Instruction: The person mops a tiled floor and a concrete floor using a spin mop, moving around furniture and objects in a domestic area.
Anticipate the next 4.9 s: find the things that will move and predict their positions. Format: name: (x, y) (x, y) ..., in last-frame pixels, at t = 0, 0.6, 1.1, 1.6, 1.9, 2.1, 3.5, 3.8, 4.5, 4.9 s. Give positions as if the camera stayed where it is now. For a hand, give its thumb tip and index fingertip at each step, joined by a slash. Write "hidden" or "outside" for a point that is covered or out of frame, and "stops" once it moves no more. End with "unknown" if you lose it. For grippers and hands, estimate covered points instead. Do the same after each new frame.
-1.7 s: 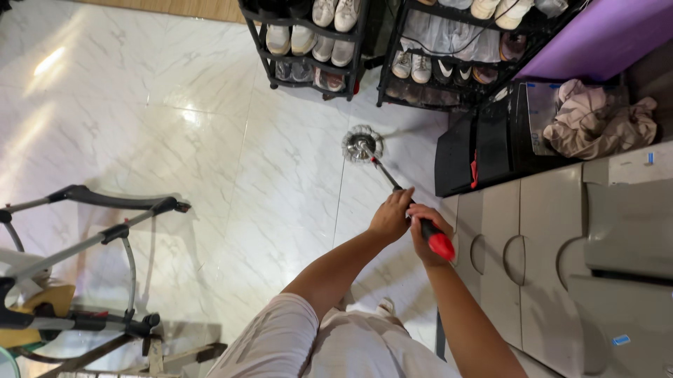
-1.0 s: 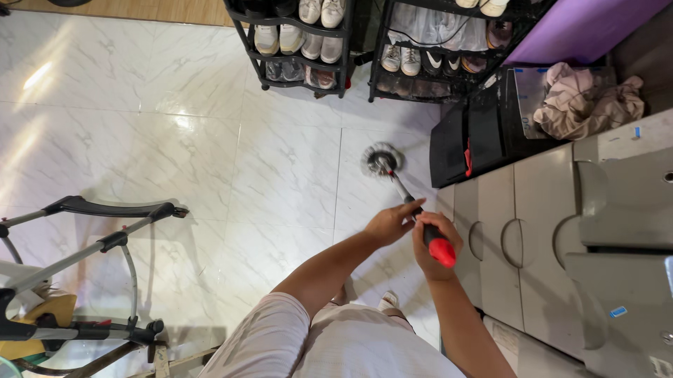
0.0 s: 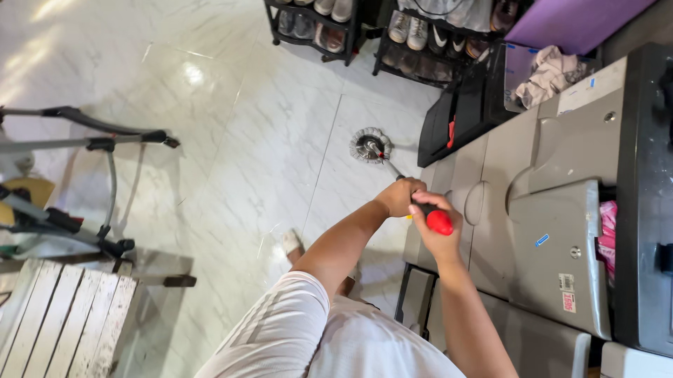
spin mop with red and black handle: (396, 173) (268, 241) (138, 310) (267, 354) outside (386, 374) outside outside outside outside
left hand: (415, 208)/(417, 198) (327, 245)/(323, 238) (202, 298)/(195, 295) (336, 359)/(336, 344) outside outside outside outside outside outside
right hand: (411, 208)/(418, 200) (313, 271)/(308, 267) (181, 340)/(175, 330) outside outside outside outside outside outside outside

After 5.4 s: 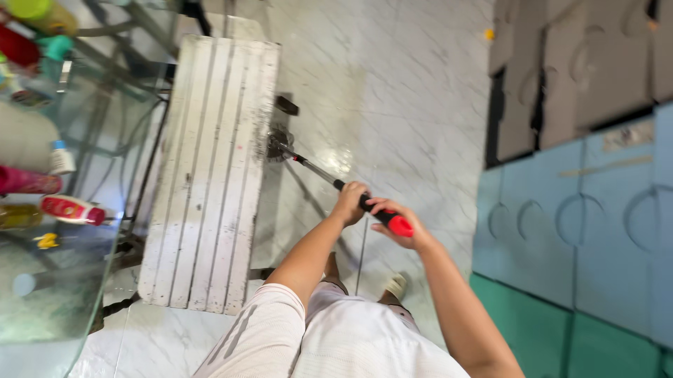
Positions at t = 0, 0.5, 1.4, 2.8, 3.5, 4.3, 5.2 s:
spin mop with red and black handle: (330, 178) (522, 260) (337, 239) outside outside outside outside
left hand: (365, 204)/(369, 195) (552, 313)/(557, 304) (377, 256)/(372, 254) outside outside outside outside
right hand: (372, 228)/(374, 216) (577, 349)/(588, 339) (376, 299)/(378, 291) outside outside outside outside

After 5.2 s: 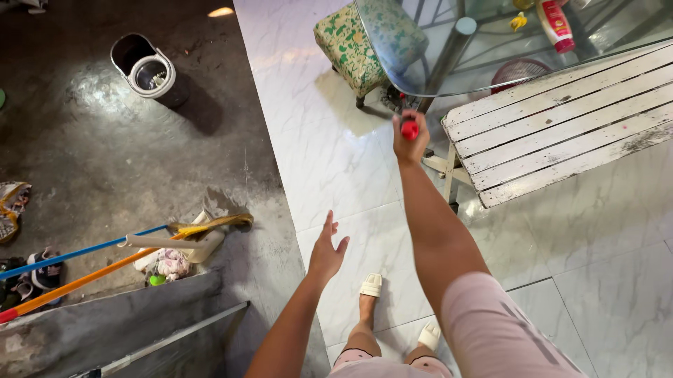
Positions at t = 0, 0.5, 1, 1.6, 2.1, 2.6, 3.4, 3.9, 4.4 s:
spin mop with red and black handle: (405, 116) (391, 211) (495, 284) (458, 309) (365, 211) (357, 202) outside outside (309, 160)
left hand: (348, 239)/(327, 211) (402, 242)/(403, 220) (522, 312)/(518, 305) (504, 324)/(496, 324) (396, 231)/(393, 227) (386, 231)/(384, 226) outside outside (334, 205)/(336, 195)
right hand: (394, 118)/(403, 114) (400, 261)/(411, 253) (540, 359)/(553, 354) outside/(542, 377) (402, 261)/(407, 256) (383, 259)/(391, 249) outside outside (312, 205)/(314, 197)

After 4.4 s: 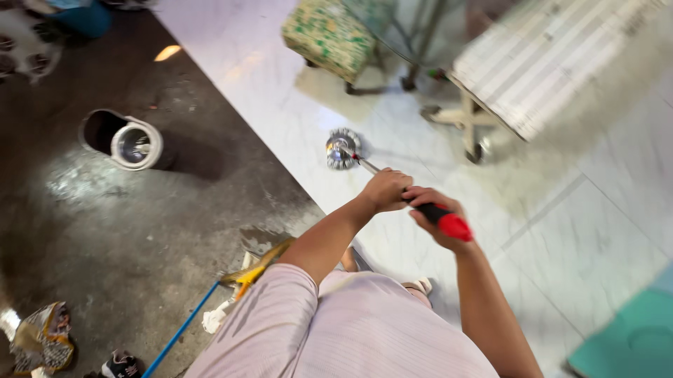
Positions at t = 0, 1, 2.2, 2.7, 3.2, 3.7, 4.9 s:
spin mop with red and black handle: (375, 171) (254, 1) outside outside (201, 117) (174, 78) outside
left hand: (407, 201)/(406, 191) (264, 55)/(248, 41) outside outside (188, 91)/(189, 93) (170, 57)/(167, 60) outside
right hand: (413, 212)/(415, 204) (279, 29)/(278, 19) outside outside (170, 63)/(163, 62) (142, 19)/(131, 18) outside

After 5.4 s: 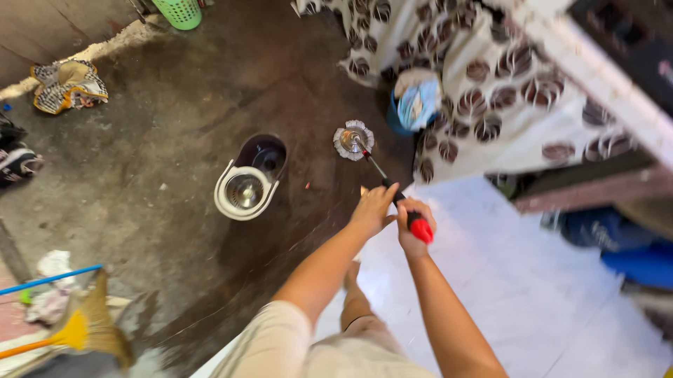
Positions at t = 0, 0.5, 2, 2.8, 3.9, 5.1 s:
spin mop with red and black handle: (383, 176) (387, 72) (395, 107) (419, 246) (341, 264) (338, 165)
left hand: (394, 216)/(396, 184) (357, 177)/(343, 149) (383, 195)/(375, 169) (405, 293)/(412, 260) (376, 292)/(382, 285) (375, 222)/(365, 176)
right hand: (401, 207)/(406, 207) (392, 82)/(399, 79) (398, 128)/(406, 125) (418, 278)/(426, 280) (371, 312)/(376, 315) (359, 195)/(364, 186)

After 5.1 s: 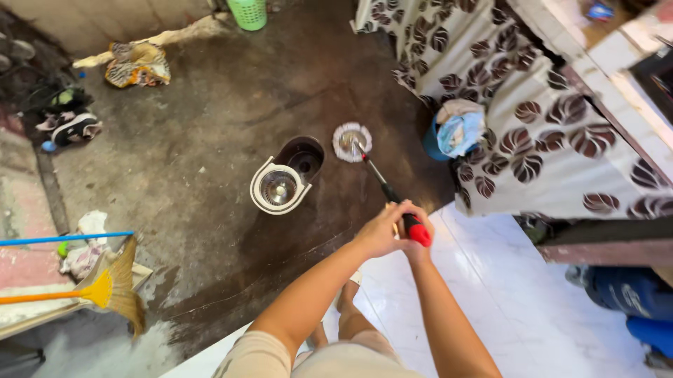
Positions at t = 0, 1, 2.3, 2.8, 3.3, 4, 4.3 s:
spin mop with red and black handle: (383, 182) (414, 75) outside outside outside (309, 41) outside
left hand: (411, 242)/(407, 196) (442, 115)/(428, 83) outside outside (449, 0)/outside (339, 58)/(330, 52) outside
right hand: (397, 213)/(403, 206) (424, 102)/(429, 96) outside outside outside (360, 19)/(354, 7) outside

